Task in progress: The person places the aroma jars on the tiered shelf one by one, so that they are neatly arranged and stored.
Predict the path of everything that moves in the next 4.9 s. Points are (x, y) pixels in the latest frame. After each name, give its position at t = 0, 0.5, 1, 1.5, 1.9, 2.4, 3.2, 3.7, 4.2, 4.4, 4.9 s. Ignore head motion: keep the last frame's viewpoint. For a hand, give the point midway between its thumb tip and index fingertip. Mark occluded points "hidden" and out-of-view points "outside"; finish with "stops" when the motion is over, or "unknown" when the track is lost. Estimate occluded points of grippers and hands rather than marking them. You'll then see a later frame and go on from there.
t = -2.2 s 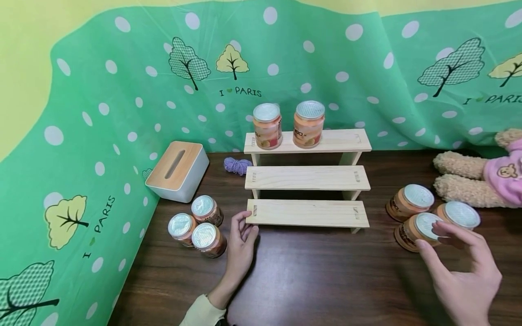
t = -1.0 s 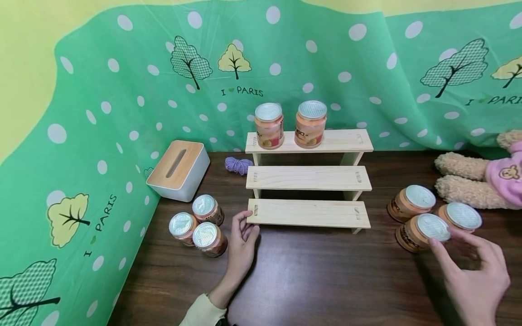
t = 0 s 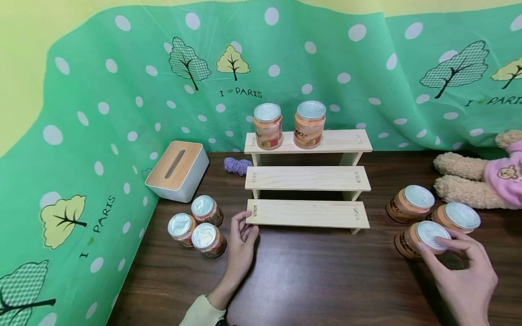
orange aroma jar with silver lid: (421, 240) (421, 240) (421, 241) (423, 239) (427, 232) (426, 218) (417, 198) (400, 180) (386, 162) (383, 156) (376, 145)
right hand: (442, 244) (444, 243) (444, 242) (449, 238) (452, 229) (448, 215) (438, 193) (423, 173) (407, 152) (402, 146) (393, 133)

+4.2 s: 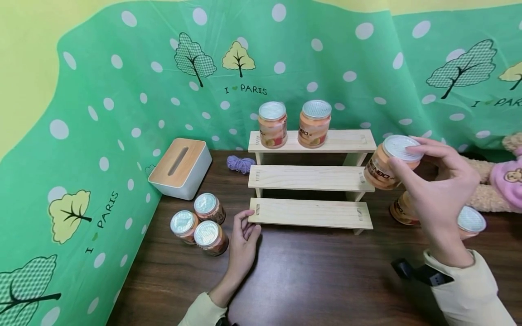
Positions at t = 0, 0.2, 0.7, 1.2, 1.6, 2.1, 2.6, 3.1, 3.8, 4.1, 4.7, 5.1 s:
orange aroma jar with silver lid: (391, 163) (389, 157) (382, 145) (375, 139) (370, 135) (363, 129) (360, 126) stops
right hand: (413, 153) (408, 147) (400, 134) (391, 126) (387, 122) (376, 117) (374, 114) (376, 114) (376, 114) (380, 114) (390, 132) (399, 150)

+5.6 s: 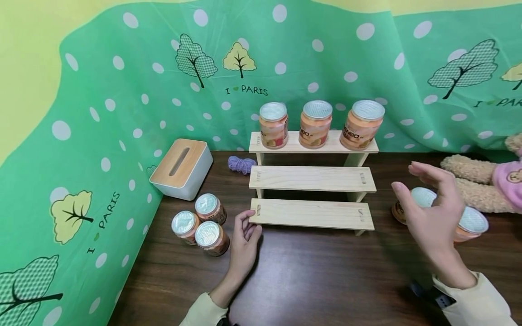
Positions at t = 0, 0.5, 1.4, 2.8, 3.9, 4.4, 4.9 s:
orange aroma jar with silver lid: (467, 225) (467, 225) (467, 225) (455, 225) (482, 224) (474, 219) (465, 214)
right hand: (418, 170) (443, 184) (478, 202) (474, 213) (520, 205) unknown

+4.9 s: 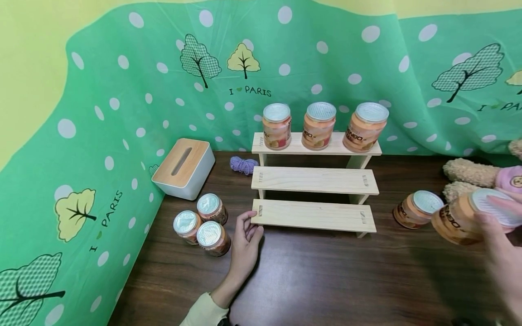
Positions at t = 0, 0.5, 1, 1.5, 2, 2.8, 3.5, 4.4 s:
orange aroma jar with silver lid: (471, 217) (445, 208) (421, 202) (389, 197) (369, 197) (346, 192) (324, 185) (308, 180)
right hand: (506, 197) (464, 192) (439, 188) (404, 183) (379, 185) (353, 183) (329, 178) (310, 174)

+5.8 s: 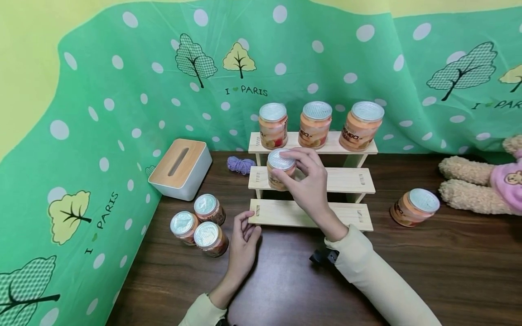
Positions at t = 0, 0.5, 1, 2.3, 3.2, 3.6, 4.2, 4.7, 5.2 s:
right hand: (284, 163) (277, 160) (275, 159) (297, 172) (332, 187) (354, 186) (385, 187) (407, 187) (422, 190)

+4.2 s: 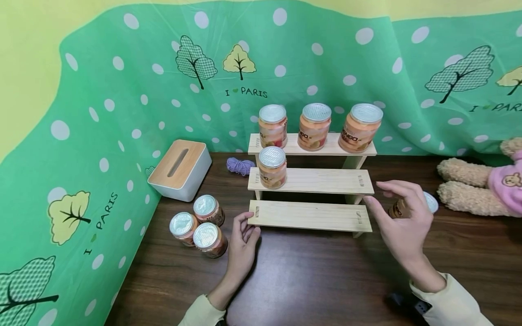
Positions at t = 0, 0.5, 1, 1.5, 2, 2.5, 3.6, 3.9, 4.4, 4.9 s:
orange aroma jar with silver lid: (413, 207) (413, 207) (413, 207) (413, 207) (412, 210) (412, 209) (417, 199) (410, 195) (396, 190) (380, 186)
right hand: (384, 188) (405, 189) (420, 192) (422, 199) (424, 200) (426, 200) (432, 188) (428, 184) (411, 178) (393, 174)

